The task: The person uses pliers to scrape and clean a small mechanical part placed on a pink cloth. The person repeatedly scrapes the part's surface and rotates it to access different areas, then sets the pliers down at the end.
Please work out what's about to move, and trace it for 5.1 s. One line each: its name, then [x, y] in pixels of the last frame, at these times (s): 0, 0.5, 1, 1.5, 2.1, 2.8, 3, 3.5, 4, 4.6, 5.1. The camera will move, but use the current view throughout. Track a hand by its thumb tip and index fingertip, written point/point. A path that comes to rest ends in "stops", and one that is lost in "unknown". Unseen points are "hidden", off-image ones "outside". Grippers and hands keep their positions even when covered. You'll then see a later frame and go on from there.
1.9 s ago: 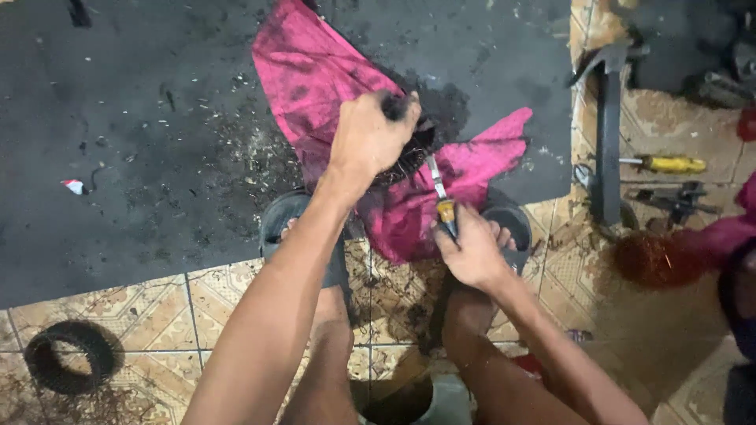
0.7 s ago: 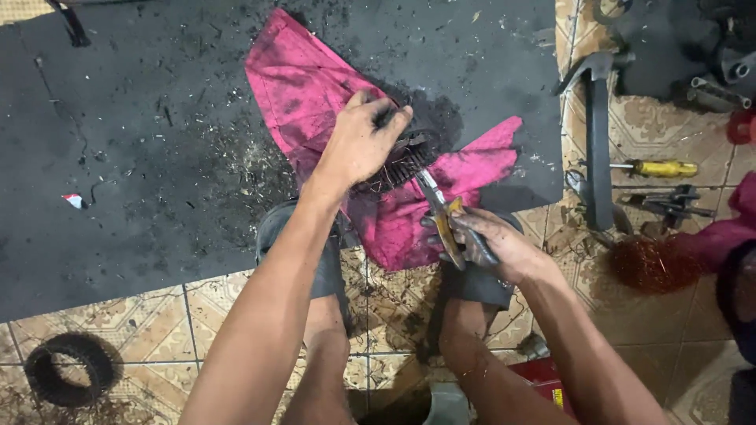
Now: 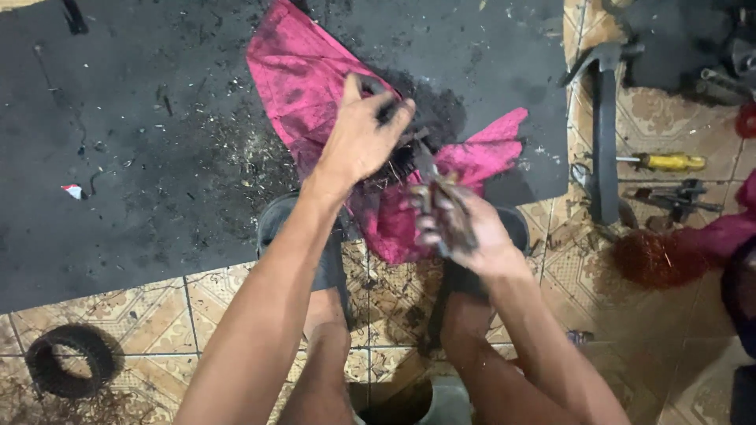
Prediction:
yellow-handled pliers: [439, 192] [453, 215] [437, 202] [431, 192] [441, 201] [450, 230] [446, 217] [445, 215] [434, 203] [443, 212] [436, 195]
black slotted stator ring: [387, 150] [397, 150] [407, 148] [407, 146] [404, 153] [404, 145] [400, 147] [402, 144] [399, 148] stops
left hand: [412, 104]/[395, 102] [418, 106]/[396, 98] [426, 128]/[413, 130] [431, 116]/[414, 114] [438, 133]/[421, 125] [443, 108]/[411, 93] [433, 108]/[405, 95] [439, 112]/[407, 95] [435, 122]/[415, 110] [431, 129]/[415, 114] [439, 131]/[423, 121]
right hand: [437, 186]/[418, 192] [472, 225]/[457, 231] [426, 214]/[424, 220] [417, 210]/[431, 200] [436, 205]/[440, 218] [458, 240]/[448, 232] [460, 226]/[461, 214] [436, 228]/[432, 239] [425, 229]/[438, 215] [459, 223]/[457, 234] [436, 180]/[434, 196]

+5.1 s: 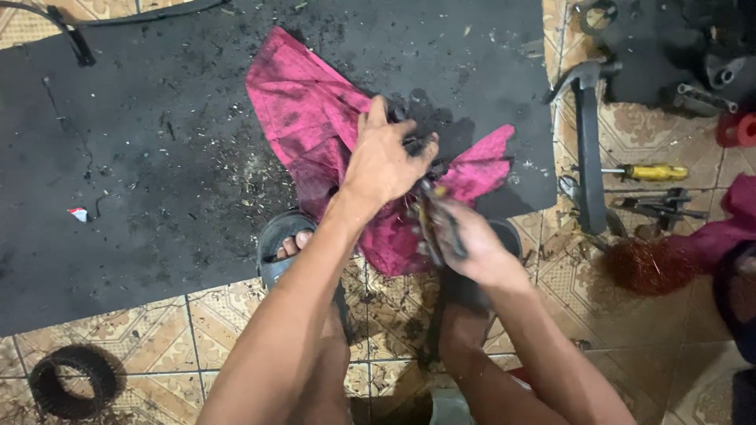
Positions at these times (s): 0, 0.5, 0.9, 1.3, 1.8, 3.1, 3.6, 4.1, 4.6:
yellow-handled pliers: [431, 208] [429, 219] [418, 212] [434, 193] [449, 257] [476, 132] [458, 142] [446, 144] [437, 163]
black slotted stator ring: [398, 168] [395, 162] [398, 167] [397, 159] [393, 164] [425, 158] [412, 162] [407, 168] [400, 179]
left hand: [431, 147]/[416, 138] [424, 137]/[407, 127] [427, 145]/[413, 140] [429, 121]/[399, 115] [415, 121]/[390, 111] [145, 199]/[161, 218] [151, 221]/[139, 195] [386, 199]/[395, 183] [380, 216]/[387, 206]
right hand: [430, 194]/[429, 209] [445, 217]/[452, 238] [410, 235]/[425, 224] [441, 209]/[440, 190] [444, 274]/[438, 277] [448, 172]/[464, 143] [435, 184]/[452, 151] [429, 192]/[455, 151] [423, 207]/[446, 163]

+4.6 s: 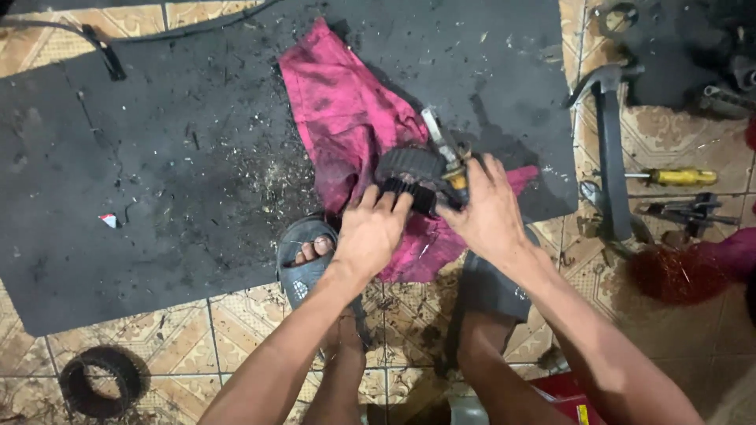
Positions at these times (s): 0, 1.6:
yellow-handled pliers: [451, 166] [435, 159]
right hand: [438, 211]/[461, 167] [431, 205]/[451, 153]

